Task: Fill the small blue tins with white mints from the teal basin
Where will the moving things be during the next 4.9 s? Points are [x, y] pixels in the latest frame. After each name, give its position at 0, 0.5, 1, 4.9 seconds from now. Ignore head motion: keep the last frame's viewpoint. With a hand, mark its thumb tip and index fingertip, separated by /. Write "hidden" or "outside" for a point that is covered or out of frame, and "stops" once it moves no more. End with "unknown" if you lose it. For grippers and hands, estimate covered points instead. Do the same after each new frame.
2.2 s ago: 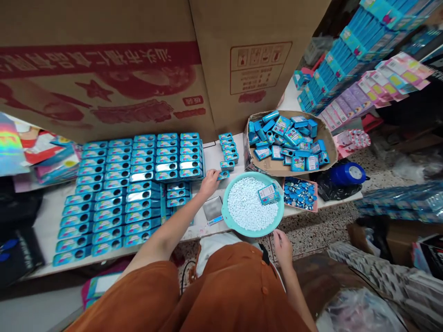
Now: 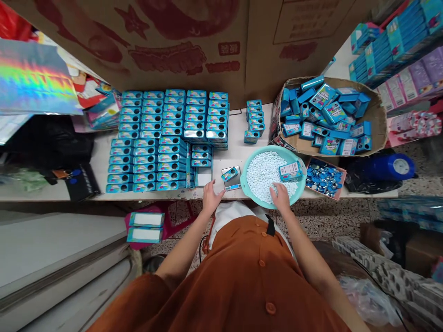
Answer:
left hand: [224, 190]/[216, 180] [219, 202]/[214, 193] [199, 208]/[199, 201] [209, 196]/[209, 193]
right hand: [271, 189]/[271, 185] [253, 186]/[255, 188] [265, 176]/[263, 186] [263, 172]/[264, 169]

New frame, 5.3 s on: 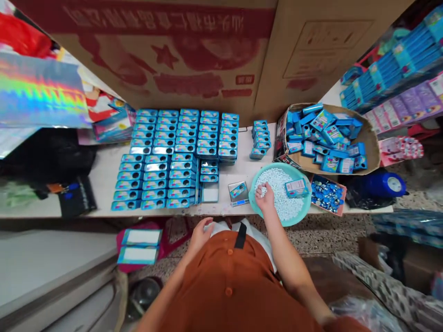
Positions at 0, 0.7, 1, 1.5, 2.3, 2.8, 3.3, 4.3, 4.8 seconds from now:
handful of white mints: [262, 191] [250, 185] [249, 184] [247, 184] [245, 184] [245, 185] [245, 184] hidden hidden
left hand: [214, 223]/[214, 220] [204, 230]/[204, 227] [202, 230]/[202, 228] [200, 231]/[200, 228] [200, 232]/[200, 229] [200, 232]/[199, 229] [200, 232]/[200, 228] [216, 218]/[216, 214] [238, 195]/[238, 192]
right hand: [265, 182]/[264, 186] [256, 177]/[251, 181] [255, 176]/[250, 180] [255, 175]/[249, 180] [251, 176]/[246, 181] [251, 177]/[244, 182] [251, 176]/[244, 181] [257, 191]/[253, 194] [275, 205]/[271, 208]

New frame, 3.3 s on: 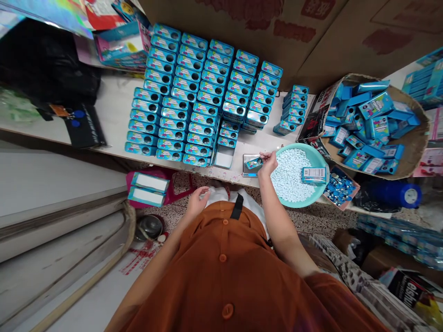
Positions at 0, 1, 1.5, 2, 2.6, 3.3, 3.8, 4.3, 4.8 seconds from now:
handful of white mints: hidden hidden hidden hidden hidden [277, 163] [269, 158] [265, 159] hidden
left hand: [210, 193]/[209, 189] [228, 184]/[228, 180] [256, 168]/[257, 164] [254, 170]/[254, 167] [246, 178]/[246, 174] [242, 180]/[243, 178] [232, 182]/[233, 180] [228, 181]/[229, 178] [228, 179]/[230, 177]
right hand: [274, 152]/[266, 155] [276, 168]/[269, 170] [288, 186]/[281, 188] [285, 182]/[282, 186] [278, 178]/[277, 180] [283, 157]/[279, 157] [282, 150]/[271, 153] [281, 149]/[266, 153] [296, 164]/[283, 166]

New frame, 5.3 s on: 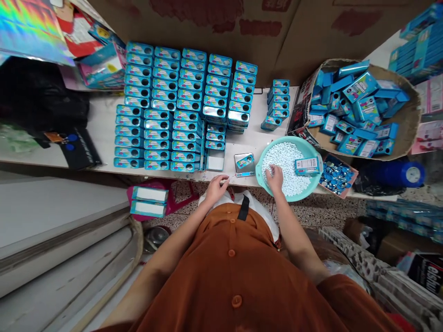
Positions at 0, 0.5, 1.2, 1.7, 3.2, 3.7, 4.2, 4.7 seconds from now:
small blue tin: [244, 161] [244, 161] [253, 166] [270, 176] [244, 164] [244, 164] [244, 163] [250, 162]
left hand: [228, 180]/[229, 179] [229, 180]/[229, 175] [254, 170]/[254, 160] [268, 181]/[272, 170] [233, 181]/[227, 167] [233, 177]/[229, 165] [244, 171]/[242, 158] [249, 168]/[252, 162]
right hand: [268, 170]/[269, 166] [269, 170]/[269, 167] [282, 187]/[282, 183] [286, 191]/[283, 187] [287, 195]/[282, 193] [286, 195]/[282, 193] [281, 192]/[279, 189] [276, 188]/[274, 186]

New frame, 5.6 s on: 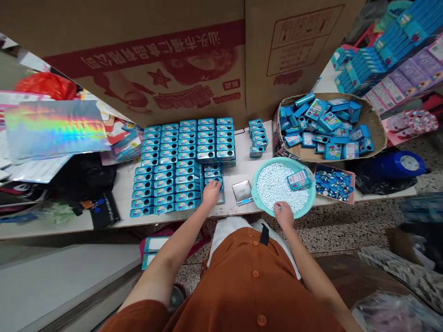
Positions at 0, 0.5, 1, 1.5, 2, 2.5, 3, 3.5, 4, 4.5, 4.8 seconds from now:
small blue tin: [257, 152] [257, 152] [257, 151] [252, 165] [243, 187] stops
left hand: [217, 190]/[223, 186] [215, 188]/[217, 183] [255, 156]/[254, 144] [248, 169]/[248, 164] [242, 194]/[238, 188] [238, 201]/[230, 190] [232, 215]/[227, 205] [233, 215]/[228, 205] [232, 212]/[227, 203] [228, 221]/[224, 212] [226, 221]/[223, 213]
right hand: [277, 205]/[275, 206] [277, 205]/[275, 205] [277, 205]/[275, 206] [278, 205]/[276, 206] [277, 205]/[276, 207] [278, 205]/[276, 207] [278, 205]/[276, 207] [278, 205]/[276, 206] [271, 199]/[276, 192] [265, 193]/[268, 196] [281, 183]/[277, 189]

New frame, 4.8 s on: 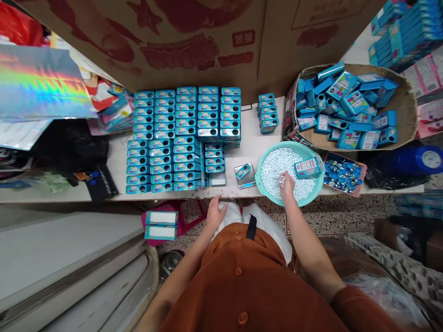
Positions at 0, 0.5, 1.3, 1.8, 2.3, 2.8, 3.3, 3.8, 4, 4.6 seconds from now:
handful of white mints: [282, 180] [270, 170] [249, 162] [247, 163] [247, 164] hidden hidden hidden hidden hidden
left hand: [226, 204]/[223, 195] [221, 204]/[220, 197] [218, 208]/[217, 203] [216, 208]/[216, 203] [216, 205]/[215, 202] [222, 203]/[222, 199] [233, 198]/[233, 194] [233, 191]/[235, 188] [232, 193]/[234, 190] [237, 187]/[238, 181]
right hand: [287, 170]/[281, 176] [272, 163]/[270, 163] [257, 150]/[252, 161] [254, 150]/[249, 162] [256, 151]/[251, 162] [289, 169]/[282, 179] [283, 174]/[278, 180] [264, 158]/[254, 162] [259, 156]/[248, 160] [265, 163]/[256, 165]

